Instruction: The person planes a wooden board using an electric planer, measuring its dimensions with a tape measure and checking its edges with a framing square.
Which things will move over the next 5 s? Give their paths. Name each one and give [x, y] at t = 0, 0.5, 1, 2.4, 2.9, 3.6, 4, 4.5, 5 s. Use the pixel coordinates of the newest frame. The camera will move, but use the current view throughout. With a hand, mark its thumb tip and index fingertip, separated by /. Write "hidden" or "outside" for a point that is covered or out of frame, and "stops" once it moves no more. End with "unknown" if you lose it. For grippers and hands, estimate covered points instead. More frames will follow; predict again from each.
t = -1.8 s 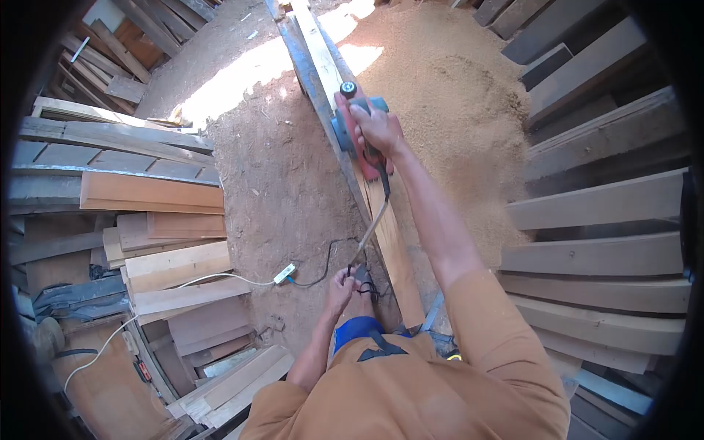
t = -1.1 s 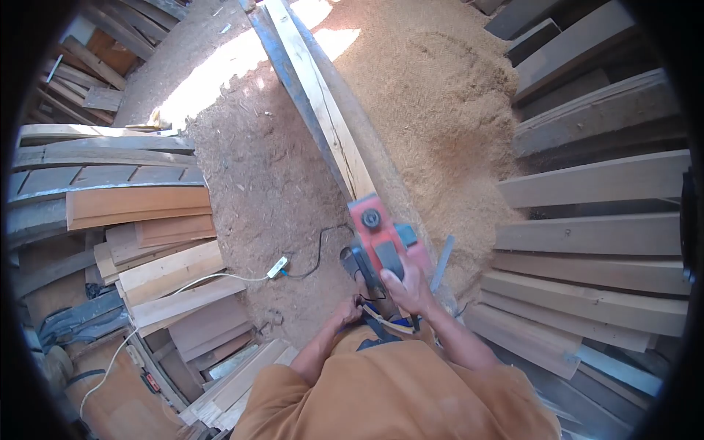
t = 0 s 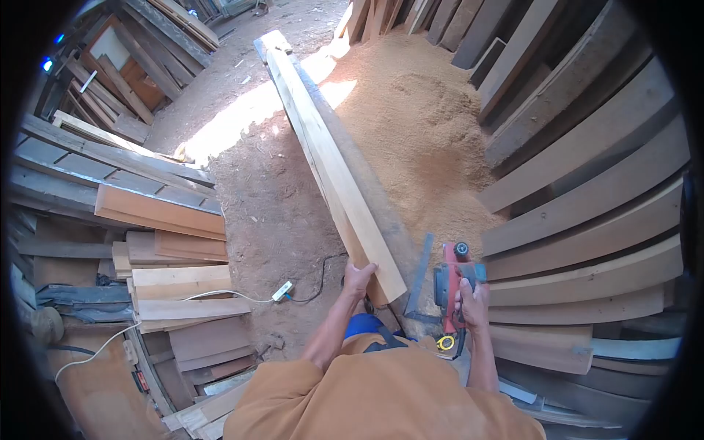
red and teal electric planer: [458, 288] [435, 290] [426, 295] [430, 283] [418, 260] [353, 191] [343, 163] [387, 258] [323, 126]
long pale wooden board: [338, 181] [322, 167] [301, 116] [309, 176] [331, 167] [325, 134] stops
planer power cord: hidden hidden hidden hidden [380, 307] [398, 292] [366, 248] [397, 330] [359, 226]
left hand: [377, 262]/[367, 253] [301, 243]/[331, 223] [254, 189]/[294, 155] [369, 272]/[333, 256] [381, 268]/[366, 246] [396, 321]/[400, 315] [373, 316]/[368, 300] [383, 306]/[380, 293] [355, 275]/[355, 278]
right hand: [463, 278]/[459, 279] [434, 277]/[430, 279] [427, 288]/[426, 294] [435, 276]/[433, 280] [424, 265]/[421, 267] [351, 184]/[357, 193] [338, 150]/[346, 163] [386, 269]/[390, 268] [317, 109]/[325, 128]

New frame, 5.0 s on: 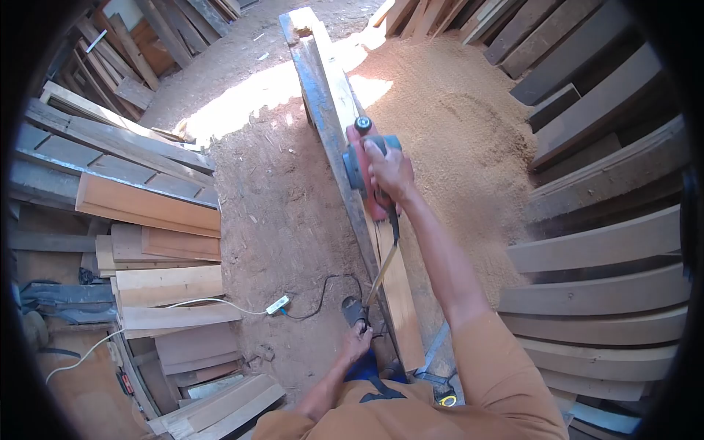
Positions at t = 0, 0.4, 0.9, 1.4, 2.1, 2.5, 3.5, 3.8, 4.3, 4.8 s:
red and teal electric planer: [370, 165] [368, 159] [417, 356] [382, 221] [415, 368] [390, 275] [414, 311] [416, 319] [393, 243] [415, 351]
planer power cord: [381, 273] [373, 267] [382, 387] [380, 309] [387, 389] [380, 351] [394, 376] [392, 382] [380, 324] [396, 390]
left hand: [370, 329]/[368, 330] [354, 329]/[352, 332] [366, 370]/[363, 370] [361, 346]/[359, 347] [366, 372]/[366, 371] [364, 353]/[362, 354] [361, 362]/[359, 361] [364, 363]/[364, 361] [356, 344]/[352, 346] [375, 363]/[371, 357]
right hand: [367, 141]/[370, 166] [364, 137]/[370, 164] [418, 378]/[420, 363] [375, 205]/[382, 217] [414, 389]/[422, 363] [384, 282]/[390, 272] [412, 331]/[422, 302] [415, 342]/[419, 323] [391, 231]/[389, 236] [414, 375]/[419, 358]

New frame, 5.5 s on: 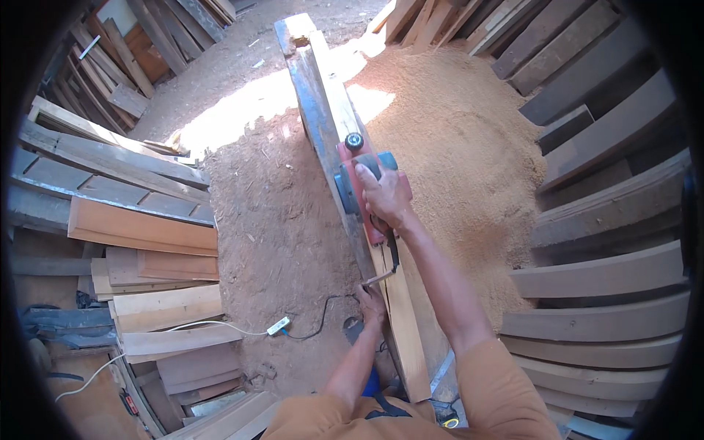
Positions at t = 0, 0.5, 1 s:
red and teal electric planer: [366, 185] [373, 185] [427, 359]
planer power cord: [377, 278] [383, 277] [396, 406]
left hand: [369, 281]/[366, 284] [369, 280]/[363, 284] [374, 378]/[369, 374]
right hand: [358, 164]/[365, 182] [368, 169]/[374, 189] [425, 382]/[429, 367]

